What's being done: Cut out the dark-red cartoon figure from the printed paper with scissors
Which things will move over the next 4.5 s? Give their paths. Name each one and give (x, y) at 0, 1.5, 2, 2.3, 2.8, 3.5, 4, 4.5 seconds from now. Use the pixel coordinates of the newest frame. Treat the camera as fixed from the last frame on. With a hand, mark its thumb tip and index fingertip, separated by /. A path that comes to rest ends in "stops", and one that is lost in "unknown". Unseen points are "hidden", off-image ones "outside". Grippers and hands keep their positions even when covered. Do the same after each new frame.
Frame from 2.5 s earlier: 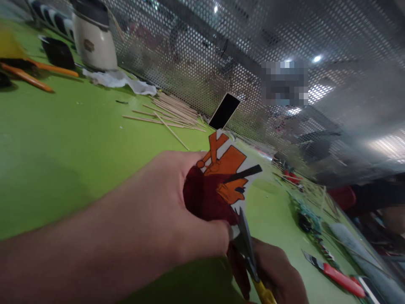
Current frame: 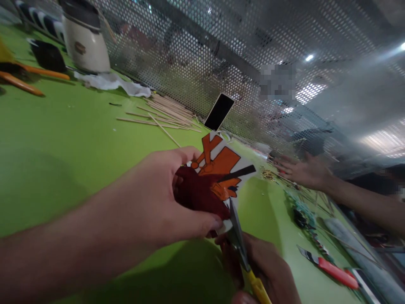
printed paper with dark-red and orange cartoon figure: (211, 181) (213, 181) (210, 177) (192, 149) (206, 184) (207, 211) (212, 231) (205, 225)
scissors with red and yellow handles: (242, 255) (243, 255) (242, 251) (228, 207) (223, 225) (231, 229) stops
left hand: (225, 228)/(231, 187) (219, 223)/(231, 199) (224, 217)/(227, 197) (217, 170)/(211, 162) (234, 214)/(226, 201) (231, 220)/(210, 213) (245, 230)/(231, 255) (234, 219)/(216, 229)
right hand: outside/(222, 236) (220, 303)/(211, 238) (224, 289)/(221, 235) (232, 215)/(225, 198) (233, 241)/(219, 212) (235, 237)/(231, 250) (260, 263)/(243, 248) (240, 249)/(231, 269)

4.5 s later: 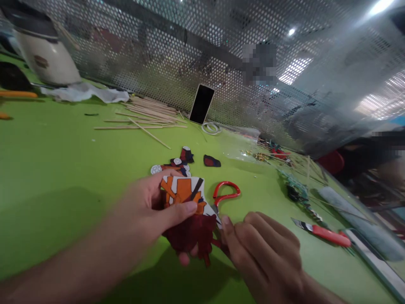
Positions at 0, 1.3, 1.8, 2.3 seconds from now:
printed paper with dark-red and orange cartoon figure: (189, 215) (182, 183) (169, 172) (173, 177)
small white paper scrap: hidden (245, 296) (245, 296) (287, 248)
left hand: (210, 204)/(196, 217) (195, 179)/(191, 180) (184, 173)/(181, 172) (185, 181)/(185, 185)
right hand: (223, 231)/(220, 251) (234, 237)/(226, 213) (255, 272)/(241, 285) (268, 249)/(273, 255)

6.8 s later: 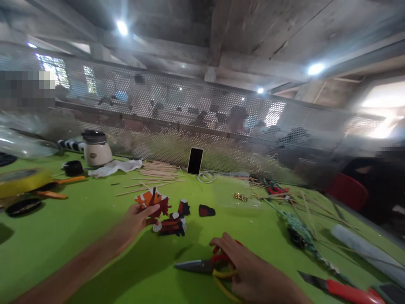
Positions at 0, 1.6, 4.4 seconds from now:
scissors with red and yellow handles: (209, 267) (236, 220) (229, 282)
left hand: (159, 203)/(160, 203) (168, 203)/(172, 202) unknown
right hand: (233, 286)/(210, 249) (227, 232)/(224, 221) (205, 250)/(196, 274)

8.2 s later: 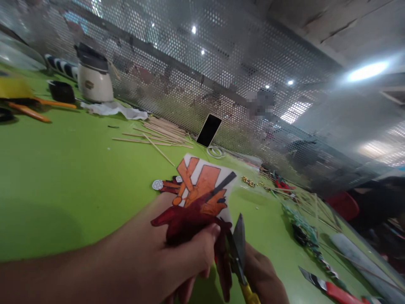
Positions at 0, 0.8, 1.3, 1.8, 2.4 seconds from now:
printed paper with dark-red and orange cartoon figure: (197, 205) (201, 202) (202, 200) (202, 199) (204, 197)
left hand: (218, 232)/(203, 264) (216, 245)/(209, 262) (220, 242)/(209, 264) (222, 246)/(205, 271) (219, 237)/(199, 268)

